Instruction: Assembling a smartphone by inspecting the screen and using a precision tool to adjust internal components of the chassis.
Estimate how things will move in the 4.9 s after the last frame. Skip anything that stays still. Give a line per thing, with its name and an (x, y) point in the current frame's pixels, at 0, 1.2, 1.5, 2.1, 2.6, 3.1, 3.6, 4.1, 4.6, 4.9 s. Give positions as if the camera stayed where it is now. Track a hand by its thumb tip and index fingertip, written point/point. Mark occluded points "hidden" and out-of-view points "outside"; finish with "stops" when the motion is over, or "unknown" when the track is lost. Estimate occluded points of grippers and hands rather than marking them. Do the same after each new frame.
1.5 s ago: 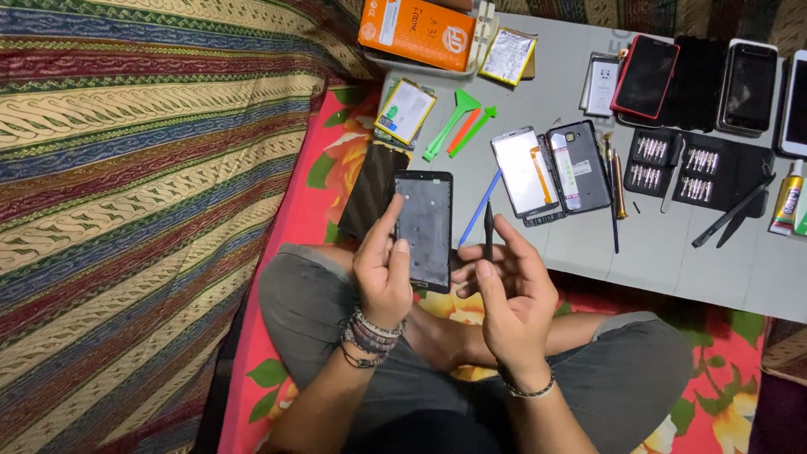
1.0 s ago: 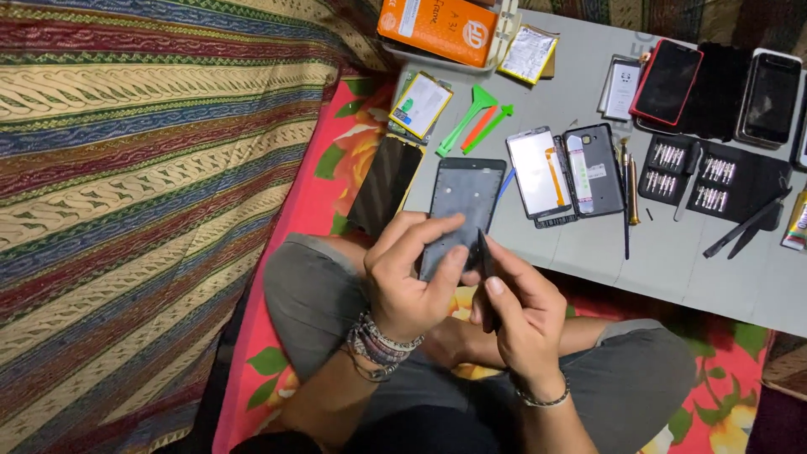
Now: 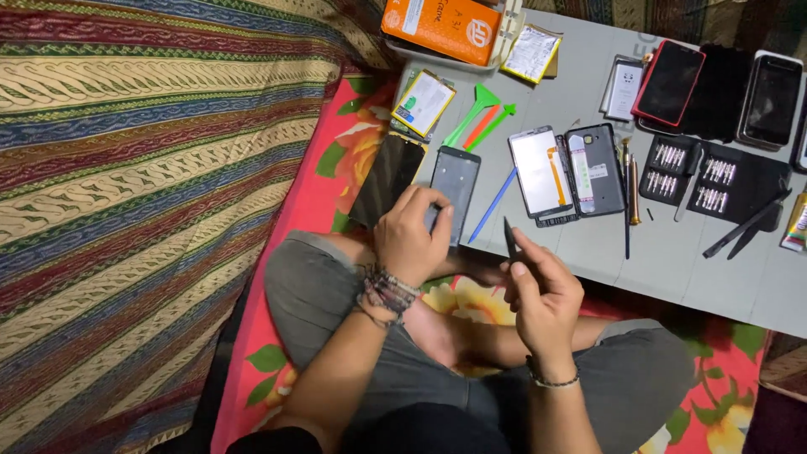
dark smartphone chassis: (450, 195) (441, 178) stops
black pry tool: (511, 243) (454, 217) (455, 220) (456, 218) (452, 214) (451, 217) (450, 214) (444, 228) stops
left hand: (446, 206)/(443, 205) (433, 194)/(434, 149) (434, 196)/(438, 151) (444, 187)/(445, 158) (445, 187)/(447, 159) (443, 183)/(445, 157) stops
right hand: (518, 265)/(516, 234) (471, 253)/(459, 219) (471, 255)/(458, 223) (475, 250)/(460, 223) (474, 249)/(456, 217) (470, 249)/(456, 221) (469, 243)/(456, 217) (466, 252)/(454, 233) stops

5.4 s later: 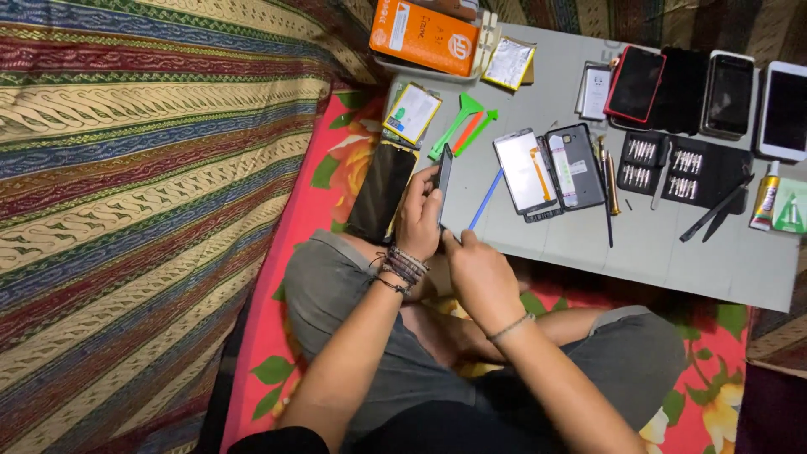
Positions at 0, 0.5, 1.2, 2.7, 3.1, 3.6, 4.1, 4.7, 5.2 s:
black pry tool: (446, 232) (450, 234) (446, 235) (445, 225) (444, 233) (448, 225) (447, 227) (453, 204) (455, 192)
right hand: (464, 258)/(451, 235) (465, 261)/(452, 236) (463, 259)/(451, 235) (463, 252)/(451, 225) (459, 261)/(447, 233) (461, 248)/(453, 224) (464, 253)/(454, 229) (468, 228)/(456, 204) (471, 216)/(458, 194)

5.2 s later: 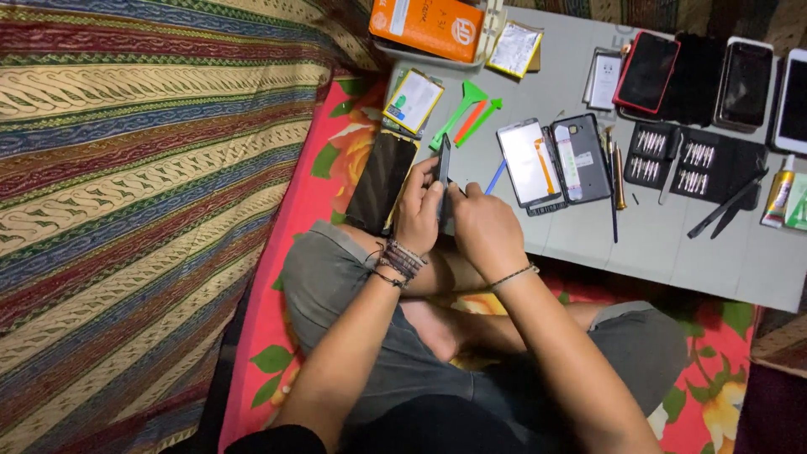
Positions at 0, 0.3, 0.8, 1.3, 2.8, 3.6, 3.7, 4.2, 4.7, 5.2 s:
black pry tool: (454, 185) (450, 206) (449, 187) (450, 197) hidden hidden hidden hidden hidden hidden
right hand: (469, 210)/(458, 187) (470, 230)/(456, 208) (471, 209)/(456, 191) (475, 222)/(458, 200) (471, 221)/(461, 208) (451, 214)/(446, 199) (453, 198)/(448, 185) (459, 185)/(452, 175) (457, 192)/(451, 179) (455, 202)/(451, 187)

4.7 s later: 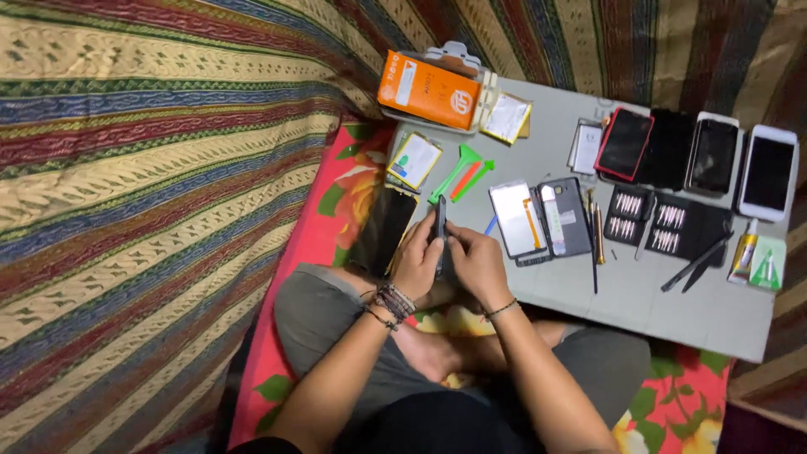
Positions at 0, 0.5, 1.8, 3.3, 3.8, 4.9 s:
right hand: (455, 242)/(450, 228) (453, 251)/(450, 235) (453, 243)/(448, 221) (455, 244)/(449, 221) (455, 242)/(451, 221) (468, 244)/(468, 218)

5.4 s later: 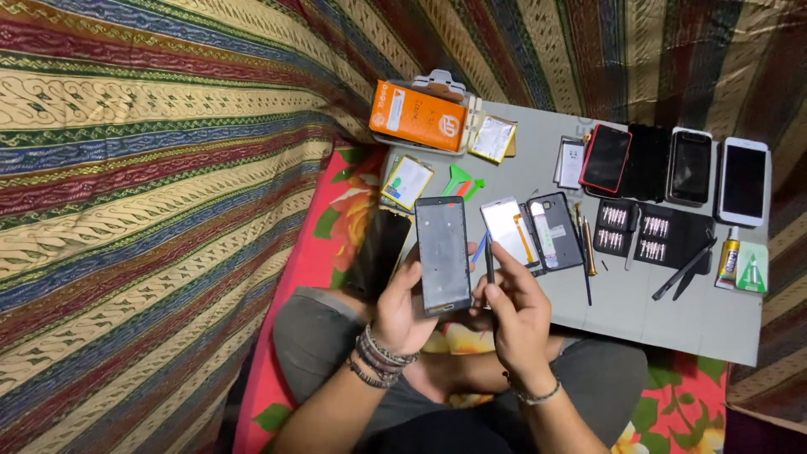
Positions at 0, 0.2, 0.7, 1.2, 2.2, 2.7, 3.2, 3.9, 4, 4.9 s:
dark smartphone chassis: (444, 255) (450, 253) (454, 268) (459, 272) (439, 280) (440, 286) (436, 285) (445, 288) (446, 288) (438, 291)
black pry tool: (489, 267) (491, 270) (487, 280) (490, 282) (487, 293) (484, 295) (486, 292) (482, 290) (481, 290) (472, 295)
left hand: (416, 261)/(439, 226) (424, 274)/(456, 227) (434, 300)/(464, 233) (443, 309)/(466, 229) (403, 309)/(451, 232) (410, 322)/(447, 237) (407, 319)/(442, 232) (429, 329)/(454, 248) (430, 332)/(456, 247) (424, 333)/(442, 250)
right hand: (489, 284)/(496, 245) (485, 298)/(494, 251) (480, 313)/(481, 264) (482, 312)/(481, 263) (489, 330)/(481, 279) (490, 334)/(479, 283) (493, 327)/(483, 272) (490, 324)/(480, 269) (490, 324)/(481, 269) (487, 327)/(471, 276)

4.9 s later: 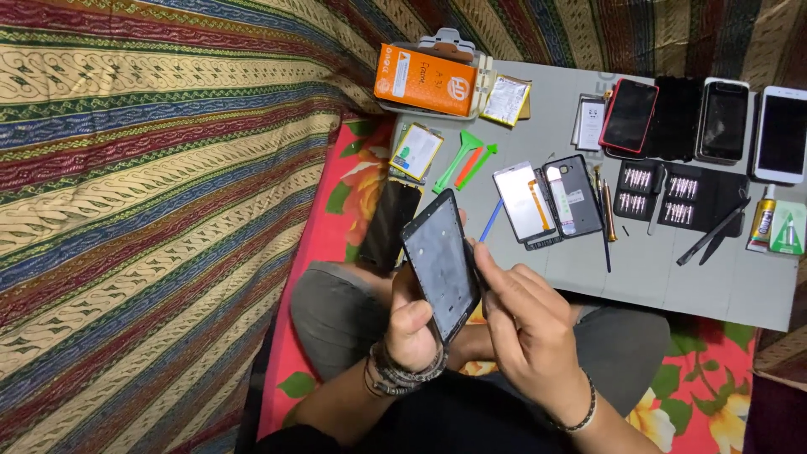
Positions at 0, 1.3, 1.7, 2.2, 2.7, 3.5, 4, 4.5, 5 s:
dark smartphone chassis: (441, 266) (435, 212) (428, 212) (429, 215) (424, 214) (422, 212) (424, 213) (429, 216) (428, 220)
black pry tool: (475, 267) (436, 245) (436, 245) (436, 245) (436, 245) hidden hidden hidden hidden
narrow green pry tool: (479, 164) (479, 164) (479, 164) (435, 165) (446, 209) (429, 239) (433, 245) (434, 243) (424, 247)
left hand: (427, 308)/(445, 224) (425, 212)/(431, 201) (417, 212)/(425, 201) (416, 214)/(428, 207) (410, 214)/(424, 203) (397, 218)/(416, 199) (396, 217)/(418, 198) (401, 220)/(424, 203) (405, 224)/(426, 211)
right hand: (492, 301)/(474, 249) (526, 229)/(526, 213) (483, 181)/(486, 161) (474, 160)/(476, 164) (485, 230)/(472, 224) (476, 253)/(465, 249) (480, 255)/(465, 252) (481, 251)/(468, 245) (471, 251)/(466, 248)

